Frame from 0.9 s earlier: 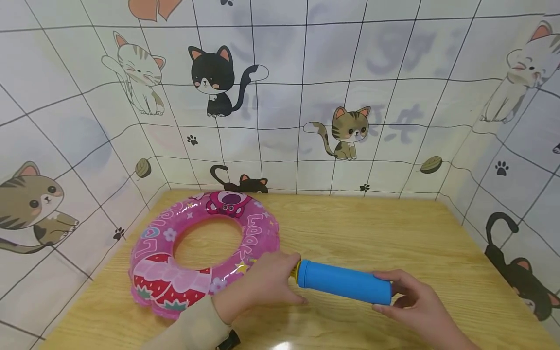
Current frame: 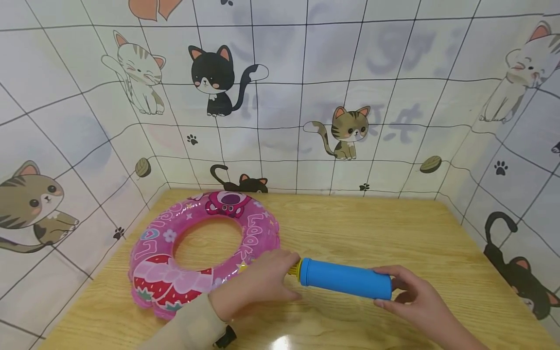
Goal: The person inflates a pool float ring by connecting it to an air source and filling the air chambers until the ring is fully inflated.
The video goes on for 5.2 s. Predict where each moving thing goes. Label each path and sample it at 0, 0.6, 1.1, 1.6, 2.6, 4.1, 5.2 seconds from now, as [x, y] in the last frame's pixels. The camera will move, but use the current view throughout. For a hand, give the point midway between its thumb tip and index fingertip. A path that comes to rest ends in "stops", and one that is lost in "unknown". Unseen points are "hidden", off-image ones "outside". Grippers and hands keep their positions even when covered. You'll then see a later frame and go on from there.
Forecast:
left hand: [305, 282] [270, 266] [259, 266] [261, 265] [262, 264] [262, 265] [264, 270]
right hand: [377, 285] [375, 280] [373, 283] [368, 289] [343, 277] [304, 285] [306, 286]

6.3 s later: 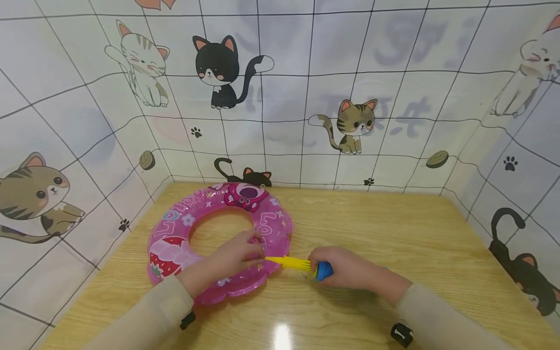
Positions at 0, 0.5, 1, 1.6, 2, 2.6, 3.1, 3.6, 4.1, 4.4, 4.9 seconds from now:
blue hand pump with yellow nozzle: [333, 272] [352, 264] [374, 262] [383, 264] [387, 266] [388, 267] [394, 261] [410, 250] [413, 245] [412, 244] [407, 244]
right hand: [321, 279] [340, 270] [356, 253] [369, 251] [373, 253] [392, 278] [398, 275] [410, 257] [412, 253] [412, 253] [414, 249]

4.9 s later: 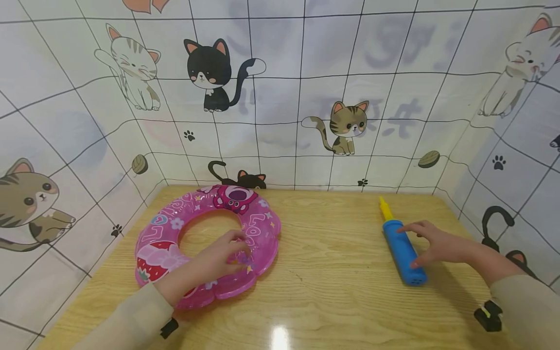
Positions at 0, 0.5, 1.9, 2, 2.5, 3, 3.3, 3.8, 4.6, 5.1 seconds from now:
pink inflatable swim ring: [208, 246] [209, 246] [217, 247] [220, 247] [229, 250] stops
left hand: [251, 264] [249, 266] [257, 266] [260, 267] [268, 268] stops
right hand: [407, 248] [378, 249] [279, 269] stops

